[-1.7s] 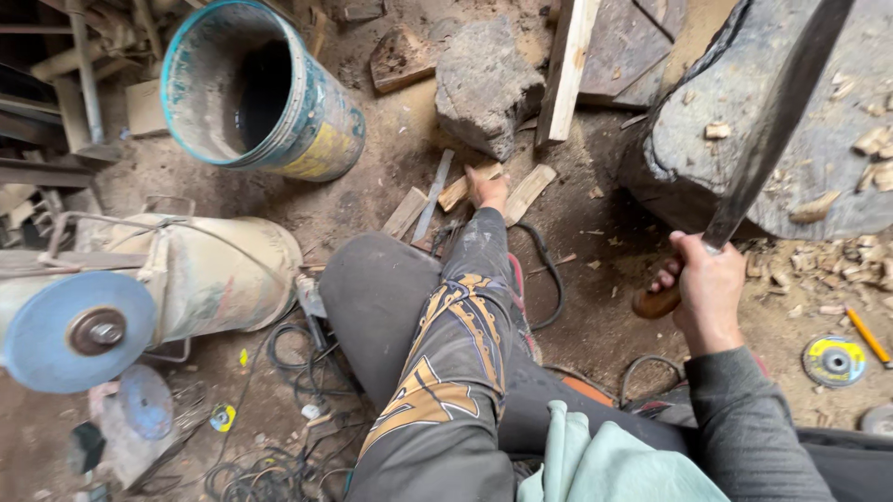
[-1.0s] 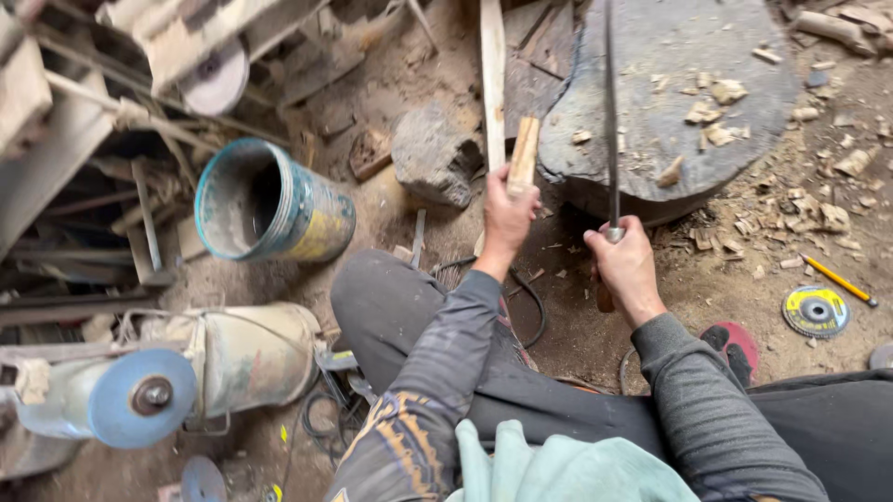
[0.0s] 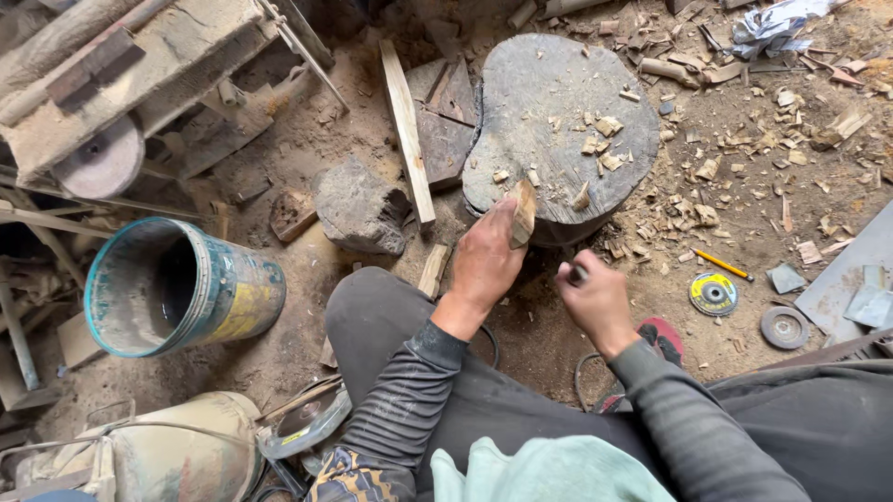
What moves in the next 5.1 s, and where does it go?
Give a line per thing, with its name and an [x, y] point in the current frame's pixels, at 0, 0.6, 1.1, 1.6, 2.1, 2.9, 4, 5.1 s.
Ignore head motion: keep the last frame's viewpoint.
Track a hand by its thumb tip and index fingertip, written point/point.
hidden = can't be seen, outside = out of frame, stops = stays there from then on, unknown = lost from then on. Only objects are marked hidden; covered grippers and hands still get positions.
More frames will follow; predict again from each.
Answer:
machete with wooden handle: [575, 258] [576, 259] [614, 144] [534, 181] [537, 190] [544, 174] [524, 184] [540, 187]
narrow rough-hewn wood piece: [522, 212] [508, 212] [500, 211] [502, 219] [492, 210] [496, 221] [493, 220] [496, 212]
left hand: [518, 242]/[510, 199] [506, 244]/[506, 200] [511, 229]/[507, 194] [504, 233]/[506, 193] [504, 231]/[509, 197] [498, 233]/[495, 198] [503, 233]/[503, 200] [495, 235]/[491, 205]
right hand: [567, 274]/[578, 277] [560, 268]/[570, 267] [575, 267]/[582, 282] [565, 279]/[568, 270] [565, 288]/[570, 286] [578, 275]/[584, 262] [557, 281]/[557, 276] [560, 280]/[563, 283]

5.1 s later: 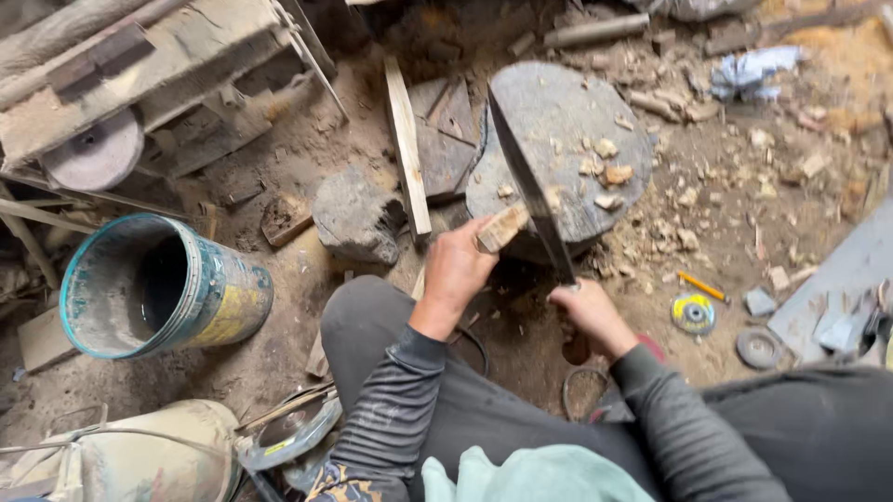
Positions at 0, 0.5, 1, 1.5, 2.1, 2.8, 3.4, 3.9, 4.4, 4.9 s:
machete with wooden handle: [536, 206] [534, 221] [544, 197] [553, 200] [557, 202] [526, 180] [532, 268] [588, 283] [508, 209] [652, 173]
narrow rough-hewn wood piece: [508, 224] [503, 227] [473, 225] [426, 215] [411, 238] [412, 254] [401, 257] stops
rectangular wood block: [318, 357] [318, 357] [318, 357] [318, 357] [318, 357] [318, 357] [318, 357] [318, 357] [322, 300] [428, 139]
left hand: [497, 249]/[494, 220] [493, 246]/[493, 219] [471, 238]/[468, 245] [419, 235]/[429, 234] [403, 255]/[409, 253] [426, 254]/[412, 247] [452, 145]/[424, 134] [429, 260]/[423, 239] [328, 307]/[322, 302] [430, 154]/[403, 121]
right hand: [552, 296]/[555, 300] [558, 289]/[565, 283] [551, 282]/[563, 283] [545, 273]/[552, 275] [531, 266]/[540, 269] [512, 258]/[521, 264] [508, 244]/[519, 249] [528, 268]/[538, 276] [540, 284]/[551, 288] [631, 245]/[640, 248]

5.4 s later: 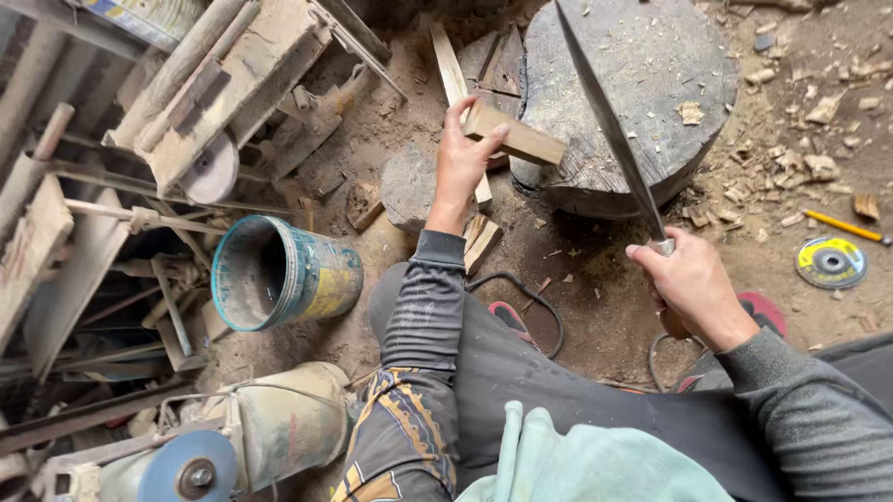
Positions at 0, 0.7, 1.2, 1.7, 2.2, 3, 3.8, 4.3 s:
machete with wooden handle: [621, 146] [585, 141] [573, 150] [604, 135] [558, 133] [592, 116] [565, 114] [527, 97]
rectangular wood block: [515, 135] [551, 154] [551, 150] [564, 145] [545, 142] [538, 157] stops
left hand: [504, 131]/[475, 94] [552, 171]/[528, 132] [549, 165]/[521, 132] [553, 159]/[522, 117] [533, 163]/[506, 133] [514, 172]/[491, 135] stops
right hand: [635, 251]/[649, 260] [606, 253]/[623, 256] [596, 256]/[605, 252] [608, 252]/[621, 256] [584, 248]/[600, 254] [584, 228]/[595, 239] [566, 214]/[574, 226] [563, 222]/[567, 221]

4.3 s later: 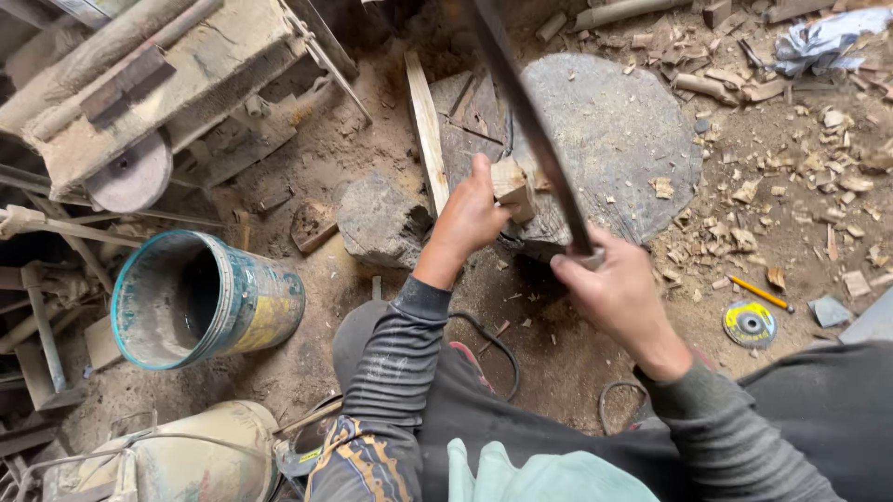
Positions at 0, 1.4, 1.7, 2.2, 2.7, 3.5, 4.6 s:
machete with wooden handle: [537, 139] [591, 158] [511, 156] [558, 219] [706, 139] [525, 155] [516, 169]
left hand: [507, 205]/[489, 168] [510, 211]/[487, 176] [504, 207]/[488, 173] [511, 208]/[487, 170] [513, 205]/[491, 171] [525, 214]/[501, 181] [493, 166]/[489, 158]
right hand: [565, 265]/[568, 264] [585, 281]/[594, 284] [551, 274]/[550, 268] [556, 267]/[557, 267] [582, 254]/[583, 261] [554, 268]/[556, 260] [544, 278]/[549, 275]

